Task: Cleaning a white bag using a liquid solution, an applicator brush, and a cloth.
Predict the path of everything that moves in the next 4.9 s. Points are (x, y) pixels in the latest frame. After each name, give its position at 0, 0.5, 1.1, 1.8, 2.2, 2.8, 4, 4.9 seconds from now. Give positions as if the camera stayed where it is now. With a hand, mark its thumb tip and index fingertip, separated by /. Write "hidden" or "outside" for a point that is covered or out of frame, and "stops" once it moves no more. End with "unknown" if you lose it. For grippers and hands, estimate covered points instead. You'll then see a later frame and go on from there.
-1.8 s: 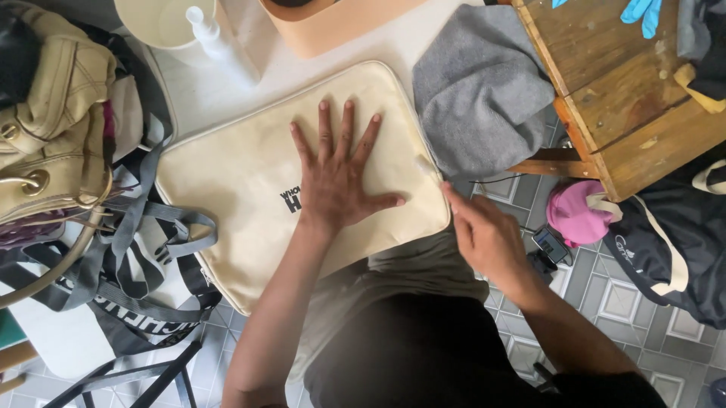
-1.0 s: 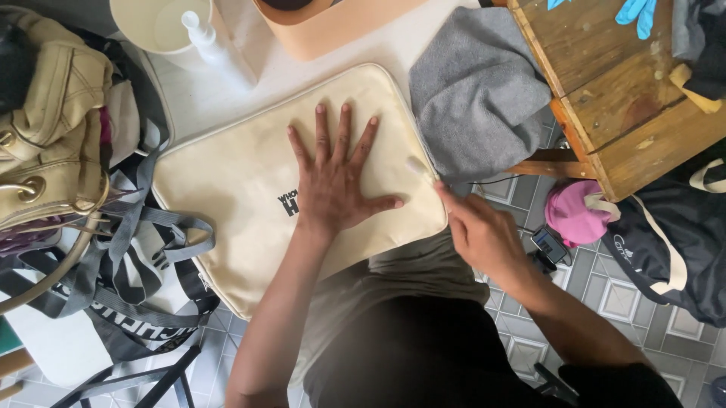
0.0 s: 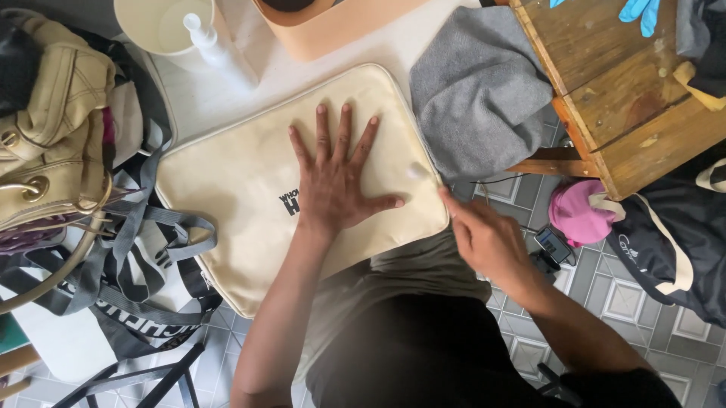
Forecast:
cream zippered bag with black logo: (297, 193) (297, 193) (297, 193) (297, 193) (297, 193) (297, 193) (333, 179) (342, 175)
clear toothbrush with white bristles: (437, 186) (438, 185) (439, 180) (437, 180) (429, 176) (409, 190) (283, 241) (325, 279)
left hand: (408, 206)/(380, 118) (408, 206)/(379, 119) (410, 204)/(378, 118) (408, 209)/(377, 121) (392, 203)/(374, 125) (147, 289)/(137, 285) (285, 320)/(282, 311) (288, 314)/(288, 303)
right hand: (449, 229)/(433, 202) (457, 223)/(440, 198) (454, 222)/(438, 195) (452, 216)/(438, 189) (446, 209)/(429, 187) (431, 207)/(413, 193) (326, 274)/(296, 258) (362, 283)/(330, 280)

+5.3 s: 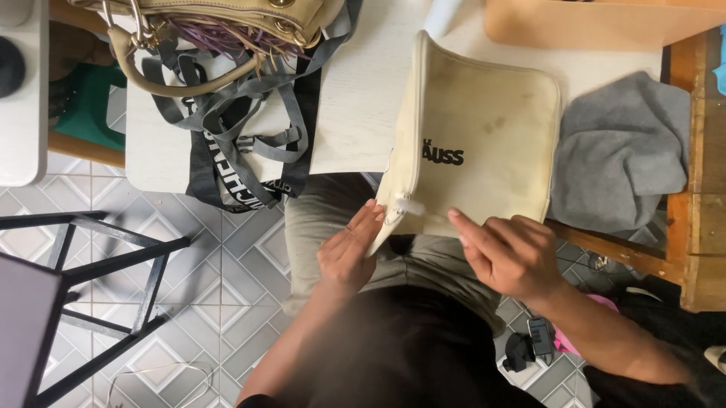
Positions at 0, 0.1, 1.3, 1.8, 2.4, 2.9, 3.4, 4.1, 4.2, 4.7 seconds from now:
cream zippered bag with black logo: (474, 145) (475, 143) (463, 149) (438, 157) (440, 147) stops
clear toothbrush with white bristles: (440, 212) (408, 251) (450, 209) (632, 213) (537, 223) (518, 212) (589, 157) (593, 161) (614, 155) (680, 156)
small white spray bottle: (440, 16) (440, 16) (440, 16) (440, 16) (440, 16) (444, 2) (509, 150) (541, 135) (556, 133) (652, 114)
left hand: (378, 229)/(385, 221) (380, 225)/(382, 217) (388, 229)/(375, 215) (342, 224)/(365, 214) (359, 177)/(369, 122) outside (538, 100)/(548, 149) (578, 116)/(547, 145) (599, 113)/(563, 142) (704, 102)/(646, 127)
right hand: (471, 236)/(451, 213) (450, 259)/(430, 241) (482, 226)/(466, 206) (620, 241)/(608, 224) (556, 253)/(549, 233) (549, 230)/(517, 224) (606, 204)/(596, 170) (592, 211)/(598, 173) (608, 210)/(615, 171) (668, 213)/(680, 176)

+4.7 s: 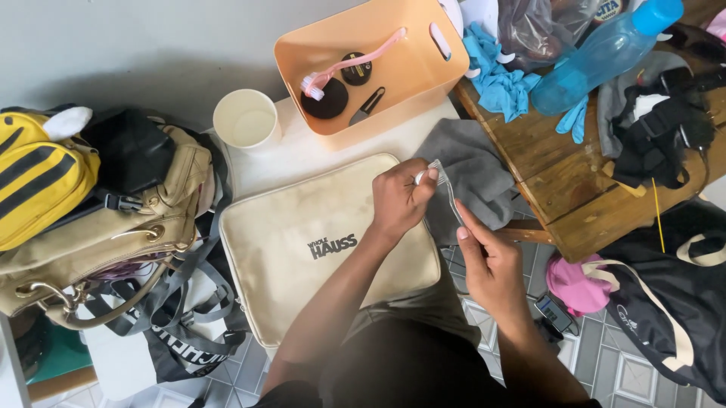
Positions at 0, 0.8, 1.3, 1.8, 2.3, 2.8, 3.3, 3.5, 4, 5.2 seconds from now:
cream zippered bag with black logo: (329, 246) (329, 246) (329, 246) (329, 246) (328, 234) (334, 229) (338, 226) stops
clear toothbrush with white bristles: (451, 197) (344, 134) (312, 126) (281, 118) (309, 286) (315, 295) (327, 326) (326, 313) (325, 318) (337, 286)
small white spray bottle: (423, 178) (303, 156) (300, 148) (288, 155) stops
left hand: (433, 169)/(424, 187) (317, 155)/(295, 135) (318, 157)/(290, 137) (224, 368)/(213, 377) (289, 329)/(268, 314) (306, 325)/(287, 306) (308, 324)/(296, 304) (311, 322)/(298, 304) (310, 320)/(299, 303) (307, 326)/(305, 303)
right hand: (467, 235)/(459, 209) (365, 155)/(359, 142) (265, 117)/(265, 124) (301, 126)/(297, 124) (329, 285)/(318, 280) (341, 301)/(328, 302) (352, 297)/(337, 302) (351, 290)/(334, 294) (344, 305)/(332, 304) (360, 286)/(343, 283)

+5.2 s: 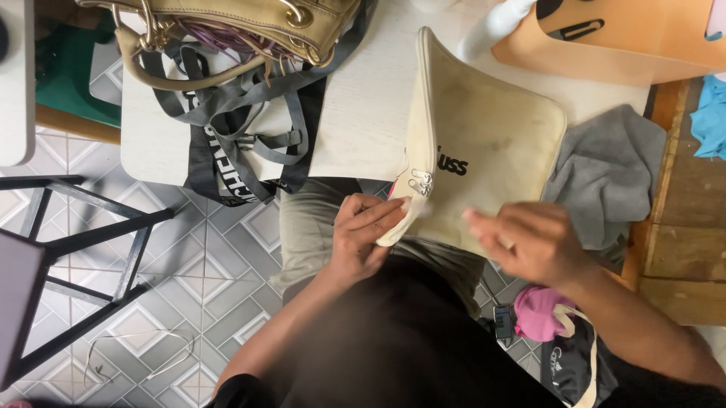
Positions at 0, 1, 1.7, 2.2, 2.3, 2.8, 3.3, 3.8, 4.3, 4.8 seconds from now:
clear toothbrush with white bristles: (454, 212) (442, 225) (469, 192) (457, 219) (471, 186) (457, 204) (433, 237) (438, 214) (423, 239) (437, 227)
left hand: (400, 233)/(409, 208) (403, 223)/(412, 205) (395, 227)/(418, 209) (408, 223)/(416, 207) (406, 222)/(415, 206) (403, 221)/(412, 205) (401, 218)/(407, 197) (400, 219)/(403, 194) (406, 218)/(403, 191) (406, 218)/(403, 191)
right hand: (481, 228)/(465, 214) (468, 235)/(454, 224) (495, 211)/(486, 202) (495, 218)/(479, 205) (497, 210)/(484, 198) (487, 214)/(474, 204) (470, 236)/(451, 227) (467, 238)/(452, 230) (465, 241)/(448, 234) (462, 242)/(448, 235)

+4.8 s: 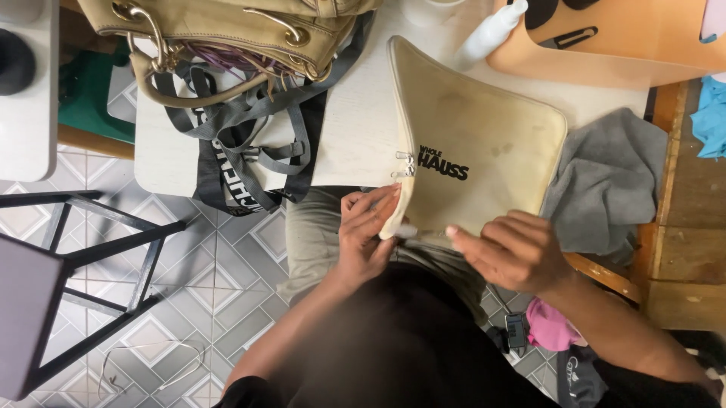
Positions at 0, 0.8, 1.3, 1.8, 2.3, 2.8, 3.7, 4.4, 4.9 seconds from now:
cream zippered bag with black logo: (474, 151) (476, 152) (473, 148) (476, 148) (480, 154) (480, 156) (473, 161) (481, 297) (430, 395)
clear toothbrush with white bristles: (436, 232) (425, 244) (432, 218) (441, 209) (442, 214) (468, 187) (496, 215) (660, 382) (604, 361)
left hand: (405, 223)/(401, 197) (405, 222)/(400, 196) (401, 219)/(395, 190) (406, 225)/(403, 200) (407, 230)/(413, 212) (413, 229)/(420, 212) (402, 230)/(392, 201) (382, 330)/(402, 317) outside
right hand: (461, 246)/(447, 239) (458, 244)/(441, 236) (459, 238)/(444, 227) (466, 222)/(455, 209) (476, 214)/(460, 202) (490, 210)/(474, 197) (463, 245)/(483, 239) (538, 361)/(597, 372) (488, 367)/(560, 385)

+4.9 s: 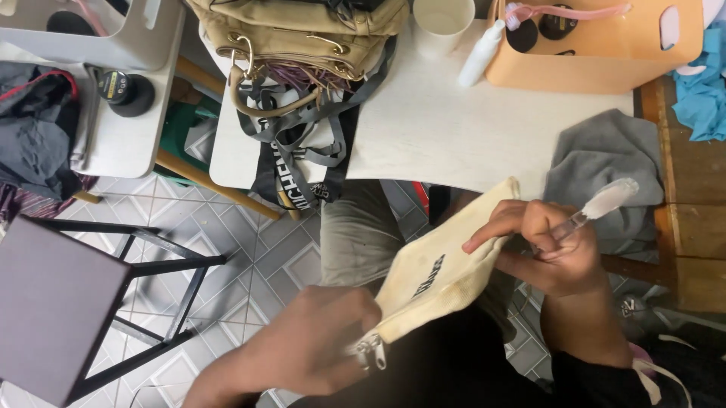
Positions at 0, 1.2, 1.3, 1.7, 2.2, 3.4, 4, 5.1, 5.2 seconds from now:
cream zippered bag with black logo: (442, 266) (469, 250) (457, 256) (461, 259) (480, 232) (473, 217) (466, 221) (461, 217) (457, 217)
clear toothbrush with white bristles: (579, 218) (474, 292) (493, 256) (527, 268) (500, 256) (522, 272) (507, 277) (519, 141) (518, 121)
left hand: (375, 348)/(369, 333) (387, 317)/(398, 301) (388, 318)/(400, 305) (395, 321)/(406, 302) (482, 291)/(449, 289) (497, 268)/(461, 273) (490, 273)/(456, 276) (444, 262)/(420, 265) (430, 262)/(411, 267)
right hand: (491, 252)/(549, 248) (492, 286)/(501, 298) (508, 270)/(516, 287) (530, 282)/(522, 256) (506, 270)/(498, 251) (546, 287)/(529, 266) (541, 285)/(521, 265) (542, 163)/(533, 148) (539, 142)/(532, 123)

